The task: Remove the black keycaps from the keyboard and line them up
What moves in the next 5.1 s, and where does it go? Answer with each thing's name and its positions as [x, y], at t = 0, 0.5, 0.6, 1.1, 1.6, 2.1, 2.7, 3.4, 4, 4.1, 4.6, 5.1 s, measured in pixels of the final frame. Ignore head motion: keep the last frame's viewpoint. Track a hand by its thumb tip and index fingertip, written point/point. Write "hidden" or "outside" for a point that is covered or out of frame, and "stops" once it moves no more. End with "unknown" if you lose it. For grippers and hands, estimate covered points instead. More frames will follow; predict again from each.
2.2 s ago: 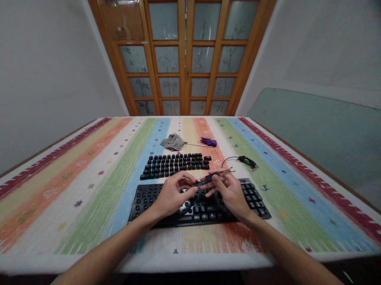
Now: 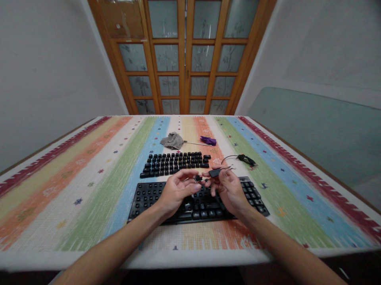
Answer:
keycap puller: [214, 173] [212, 174] [212, 174] [213, 175] [213, 175] [216, 176] [220, 169] [223, 170] [220, 173] [219, 173] [217, 175] [216, 175]
black keycap: [198, 178] [198, 179] [198, 179] [197, 178] [197, 178] [195, 176] [189, 173] [187, 169] [185, 170] stops
left hand: [202, 188]/[197, 175] [202, 186]/[194, 176] [202, 186]/[193, 177] [202, 186]/[190, 176] [201, 184]/[189, 177] [200, 181]/[190, 177] [190, 176]/[195, 169] [186, 172]/[191, 171] [185, 172]/[190, 170] [185, 172]/[189, 171] [184, 171]/[187, 172] [183, 173]/[186, 170]
right hand: [220, 170]/[213, 169] [218, 169]/[210, 172] [218, 170]/[210, 172] [220, 173]/[212, 172] [214, 172]/[213, 177] [213, 173]/[213, 176] [223, 166]/[222, 170] [224, 166]/[222, 170] [221, 169]/[220, 173] [220, 170]/[219, 174] stops

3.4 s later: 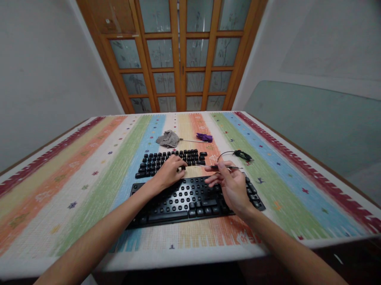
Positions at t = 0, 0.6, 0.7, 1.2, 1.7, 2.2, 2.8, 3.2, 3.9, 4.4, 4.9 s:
keycap puller: [217, 168] [214, 170] [214, 171] [211, 172] [211, 173] [210, 173] [213, 194] [202, 197] [199, 192] [197, 195] [197, 187]
left hand: [182, 171]/[187, 169] [181, 170]/[186, 169] [181, 171]/[186, 169] [180, 170]/[184, 171] [179, 171]/[182, 168] [167, 169]/[173, 163] [187, 216]/[189, 207] stops
right hand: [219, 163]/[217, 167] [215, 167]/[215, 171] [214, 167]/[214, 171] [212, 170]/[212, 172] [211, 170]/[211, 172] [206, 173]/[207, 173] [204, 202]/[204, 200] [195, 205]/[195, 200] [191, 200]/[192, 198] [191, 205]/[191, 203] [190, 195]/[191, 195]

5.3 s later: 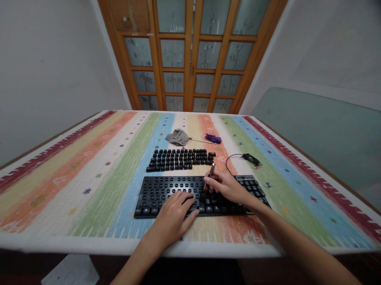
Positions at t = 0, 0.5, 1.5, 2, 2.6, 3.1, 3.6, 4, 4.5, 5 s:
keycap puller: [210, 175] [214, 181] [224, 175] [224, 177] [223, 178] [222, 183] [223, 192] [213, 190] [214, 177] [220, 178]
black keycap: [205, 192] [200, 191] [201, 178] [195, 166] stops
black keycap: hidden hidden hidden hidden hidden hidden hidden [208, 204] [209, 195] [206, 188]
left hand: [197, 211]/[197, 204] [200, 198]/[200, 195] [202, 182]/[202, 179] [196, 168]/[195, 166] [195, 168]/[193, 167] [195, 170]/[194, 169] [197, 201]/[200, 194] [197, 201]/[199, 194] [196, 201]/[198, 195] [208, 196]/[207, 189]
right hand: [204, 179]/[205, 183] [210, 187]/[207, 187] [219, 179]/[218, 180] [219, 182]/[215, 181] [218, 184]/[214, 182] [216, 190]/[214, 189] [216, 198]/[213, 196] [207, 199]/[207, 196] [209, 179]/[210, 184] [217, 183]/[213, 182]

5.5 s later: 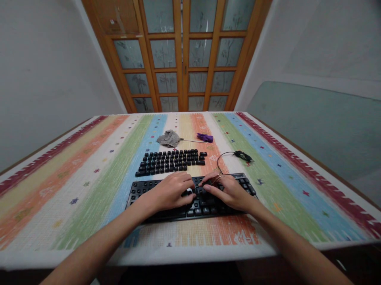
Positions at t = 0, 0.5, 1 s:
keycap puller: [210, 181] [212, 181] [215, 173]
black keycap: [194, 190] [196, 188] [198, 178]
left hand: [194, 196]/[193, 192] [194, 191]/[193, 190] [196, 180]/[197, 178]
right hand: [205, 186]/[201, 184] [208, 187]/[203, 184] [214, 175]/[210, 177]

